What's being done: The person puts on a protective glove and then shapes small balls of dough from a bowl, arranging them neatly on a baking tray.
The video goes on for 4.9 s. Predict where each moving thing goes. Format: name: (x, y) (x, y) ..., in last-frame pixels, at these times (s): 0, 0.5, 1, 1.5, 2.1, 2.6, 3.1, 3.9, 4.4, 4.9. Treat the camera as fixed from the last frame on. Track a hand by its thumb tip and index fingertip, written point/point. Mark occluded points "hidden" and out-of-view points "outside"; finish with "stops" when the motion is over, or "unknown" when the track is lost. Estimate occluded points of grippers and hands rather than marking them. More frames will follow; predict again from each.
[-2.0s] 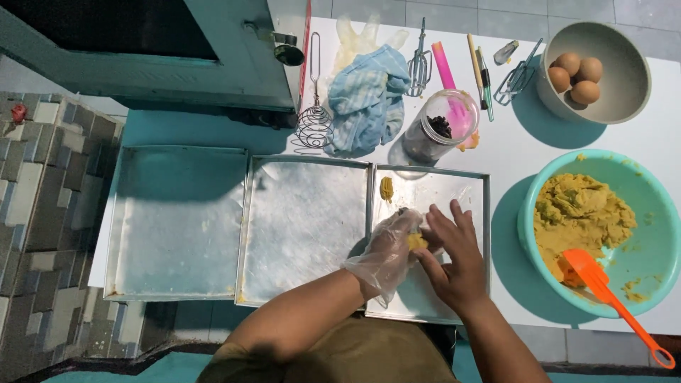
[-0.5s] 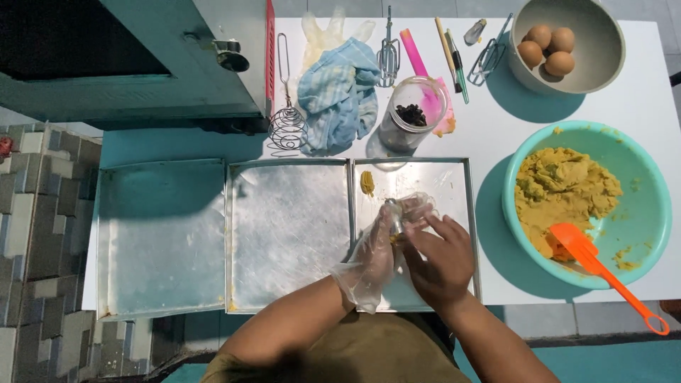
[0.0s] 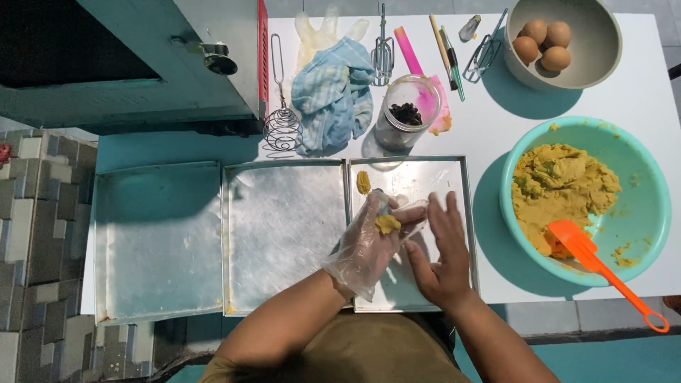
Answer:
metal piping nozzle: (381, 204) (393, 207) (393, 199) hidden hidden (389, 191) (392, 190) (395, 187) (384, 179) hidden
small lump of yellow dough: (387, 224) (405, 232) (406, 224) (403, 211) (401, 211) (408, 214) (412, 213) (413, 209) (400, 204) (400, 210)
ridged yellow dough cookie: hidden hidden hidden hidden hidden hidden (390, 184) (391, 178) (381, 172) (385, 174)
left hand: (378, 185)/(400, 197) (417, 204)/(418, 210) (414, 192)/(418, 213) (419, 178)/(419, 194) (420, 194)/(424, 193) (414, 187)/(422, 196) (417, 181)/(426, 200) (420, 186)/(427, 201) (406, 166)/(418, 182) (407, 173)/(415, 187)
right hand: (409, 241)/(424, 207) (406, 243)/(410, 221) (402, 234)/(416, 223) (404, 219)/(427, 206) (399, 219)/(402, 186) (409, 219)/(411, 190) (410, 216)/(412, 188) (409, 209)/(414, 185) (391, 209)/(399, 182) (399, 218)/(402, 183)

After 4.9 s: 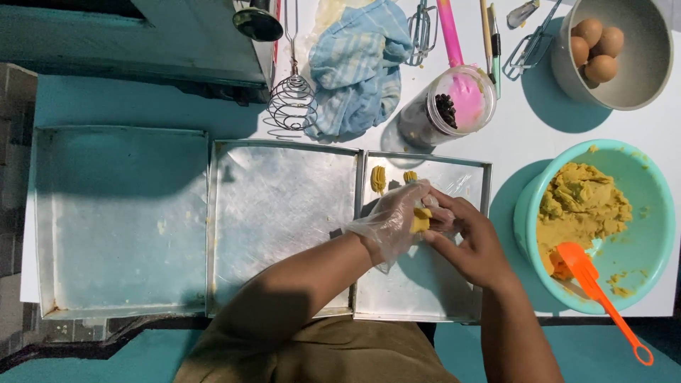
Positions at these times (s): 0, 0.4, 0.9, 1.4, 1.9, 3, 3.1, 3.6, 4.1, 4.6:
left hand: (437, 181)/(439, 195) (435, 175)/(442, 197) (436, 175)/(444, 196) (437, 185)/(441, 201) (441, 180)/(437, 197) (435, 193)/(438, 201) (439, 195)/(445, 200) (436, 197)/(443, 204) (435, 198)/(442, 205) (429, 202)/(437, 210)
right hand: (421, 231)/(428, 191) (421, 222)/(434, 195) (427, 229)/(434, 193) (423, 219)/(433, 198) (417, 242)/(429, 201) (415, 220)/(425, 185) (412, 222)/(424, 192) (423, 220)/(430, 196) (424, 211)/(429, 196) (419, 207)/(427, 191)

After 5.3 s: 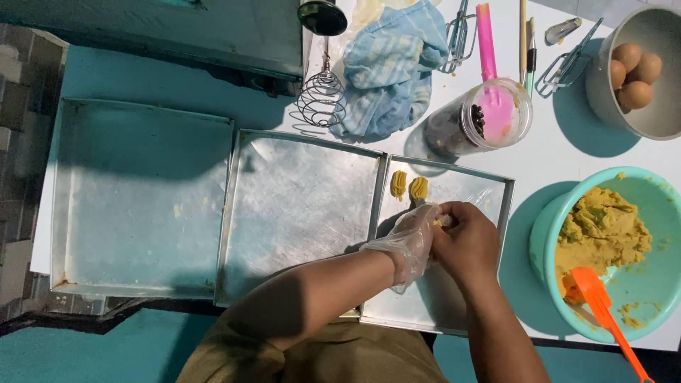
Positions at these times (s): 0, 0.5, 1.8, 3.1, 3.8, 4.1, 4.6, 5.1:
metal piping nozzle: (418, 204) hidden hidden (416, 205) (420, 215) (422, 220) (418, 279) (394, 277)
small lump of yellow dough: (436, 223) (437, 233) (437, 240) hidden (447, 246) (447, 284) (417, 290) (394, 300)
left hand: (445, 207)/(445, 219) (445, 216)/(454, 217) (457, 203)/(448, 218) (434, 211)/(436, 222) (441, 192)/(449, 217) (445, 230)/(470, 270) (413, 258)/(418, 264) (390, 250)/(402, 271)
right hand: (431, 227)/(441, 211) (445, 241)/(437, 221) (457, 226)/(447, 194) (439, 219)/(438, 224) (437, 214)/(441, 214) (440, 219)/(438, 220) (423, 283)/(434, 278) (427, 324)/(430, 291)

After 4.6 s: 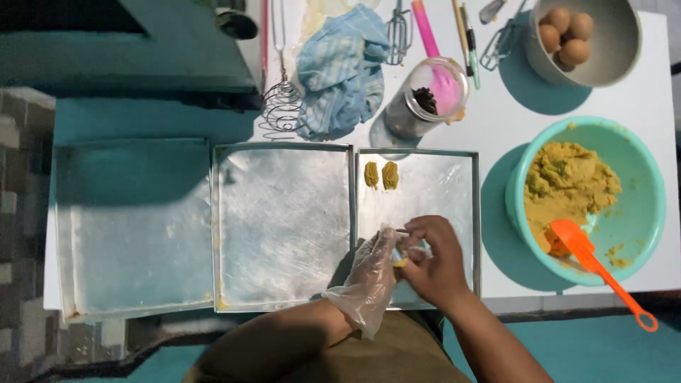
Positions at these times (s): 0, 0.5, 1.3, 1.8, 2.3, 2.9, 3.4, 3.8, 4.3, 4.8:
metal piping nozzle: (398, 252) (373, 252) (317, 263) (317, 261) (316, 262) (317, 263) (320, 263) (323, 265) (331, 268) (320, 265)
small lump of yellow dough: (400, 264) (377, 273) (328, 281) (326, 280) (325, 281) (325, 282) (329, 281) (331, 281) (339, 285) (328, 282)
left hand: (391, 234)/(398, 240) (364, 227)/(379, 245) (303, 240)/(321, 249) (303, 238)/(321, 251) (306, 237)/(320, 252) (305, 240)/(319, 250) (310, 240)/(324, 250) (312, 242)/(325, 252) (319, 242)/(331, 252) (310, 241)/(323, 253)
right hand: (402, 254)/(410, 247) (406, 285)/(403, 255) (419, 210)/(400, 186) (417, 200)/(397, 175) (416, 188)/(396, 169) (429, 196)/(431, 199) (571, 205)/(595, 196) (580, 215)/(586, 209) (421, 228)/(417, 208) (402, 223)/(397, 189)

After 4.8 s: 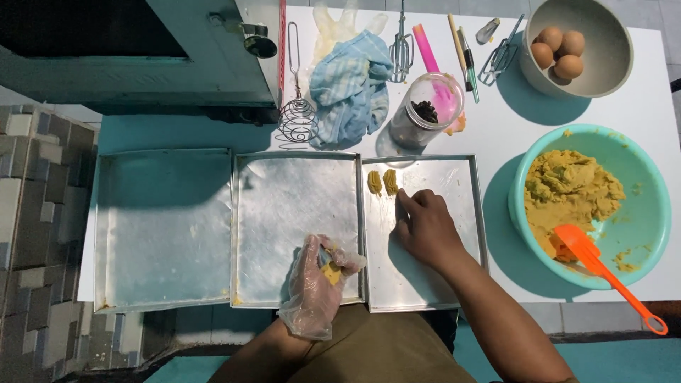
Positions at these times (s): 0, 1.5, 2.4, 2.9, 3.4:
metal piping nozzle: (323, 257) (322, 257) (318, 256) (322, 232) (382, 214)
small lump of yellow dough: (331, 273) (330, 274) (326, 272) (331, 254) (390, 237)
left hand: (315, 235)/(327, 246) (316, 237)/(325, 247) (307, 235)/(322, 244) (311, 234)/(333, 219) (384, 220)/(390, 199)
right hand: (403, 224)/(399, 193) (397, 233)/(388, 199) (445, 227)/(451, 204) (456, 259)/(470, 230) (415, 264)/(426, 224)

